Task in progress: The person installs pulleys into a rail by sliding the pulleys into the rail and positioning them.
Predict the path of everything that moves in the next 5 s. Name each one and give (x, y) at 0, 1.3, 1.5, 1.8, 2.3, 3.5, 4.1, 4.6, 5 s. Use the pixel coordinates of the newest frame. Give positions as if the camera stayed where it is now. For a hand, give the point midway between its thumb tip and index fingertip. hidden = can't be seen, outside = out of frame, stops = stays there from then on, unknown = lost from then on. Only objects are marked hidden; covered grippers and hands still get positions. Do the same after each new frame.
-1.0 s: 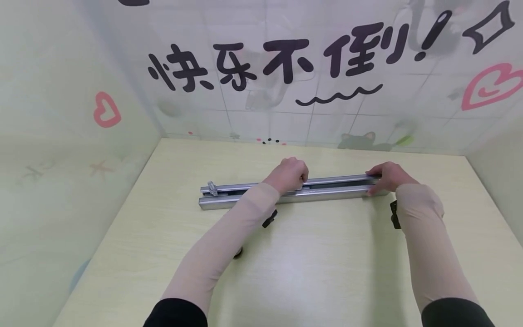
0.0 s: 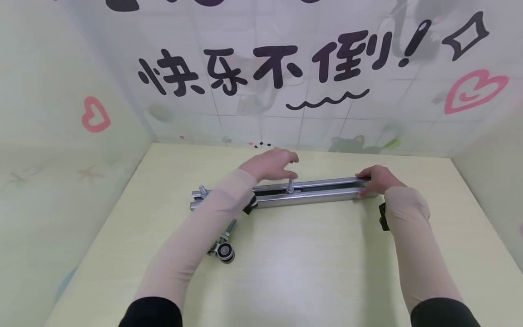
metal four-wheel pulley with bolt: (223, 245) (223, 245) (223, 245) (223, 245) (223, 245) (223, 245) (223, 245) (223, 245) (207, 243)
left hand: (290, 170) (201, 201) stops
right hand: (349, 186) (348, 187) (348, 186) (347, 187) (346, 187) (237, 203) (221, 223) stops

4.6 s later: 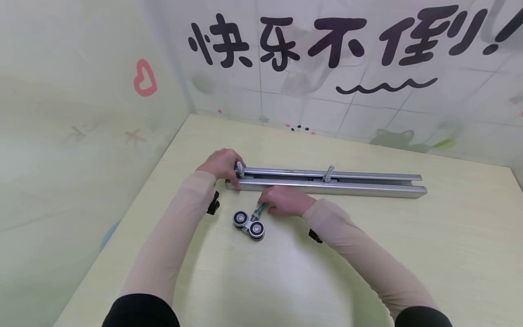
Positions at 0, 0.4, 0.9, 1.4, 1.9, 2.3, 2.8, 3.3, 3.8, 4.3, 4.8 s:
metal four-wheel pulley with bolt: (251, 222) (251, 222) (251, 222) (250, 223) (249, 224) (250, 222) (253, 221) (253, 220) (253, 220) (261, 223) (281, 222)
right hand: (257, 209) (256, 208) (256, 207) (256, 206) (253, 208) (246, 209) (246, 211) (239, 213) (241, 214) (253, 217) (278, 218)

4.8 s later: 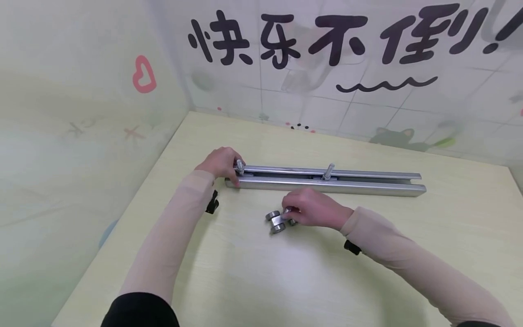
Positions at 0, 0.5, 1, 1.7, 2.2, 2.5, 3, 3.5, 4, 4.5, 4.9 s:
metal four-wheel pulley with bolt: (281, 220) (298, 219) (299, 219) (298, 219) (299, 219) (301, 218) (320, 216) (345, 216) (368, 214) (387, 213) (403, 210)
right hand: (278, 216) (294, 217) (294, 218) (290, 217) (291, 216) (295, 214) (315, 211) (343, 208) (368, 205) (389, 203) (407, 201)

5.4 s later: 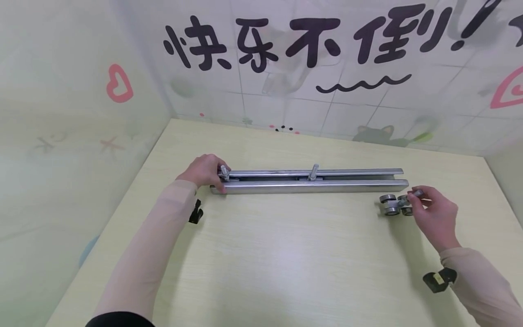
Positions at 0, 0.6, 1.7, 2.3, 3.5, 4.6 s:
metal four-wheel pulley with bolt: (399, 203) (410, 201) (427, 191) (422, 183) (409, 176) (400, 175)
right hand: (402, 194) (415, 190) (431, 179) (426, 171) (410, 164) (398, 165)

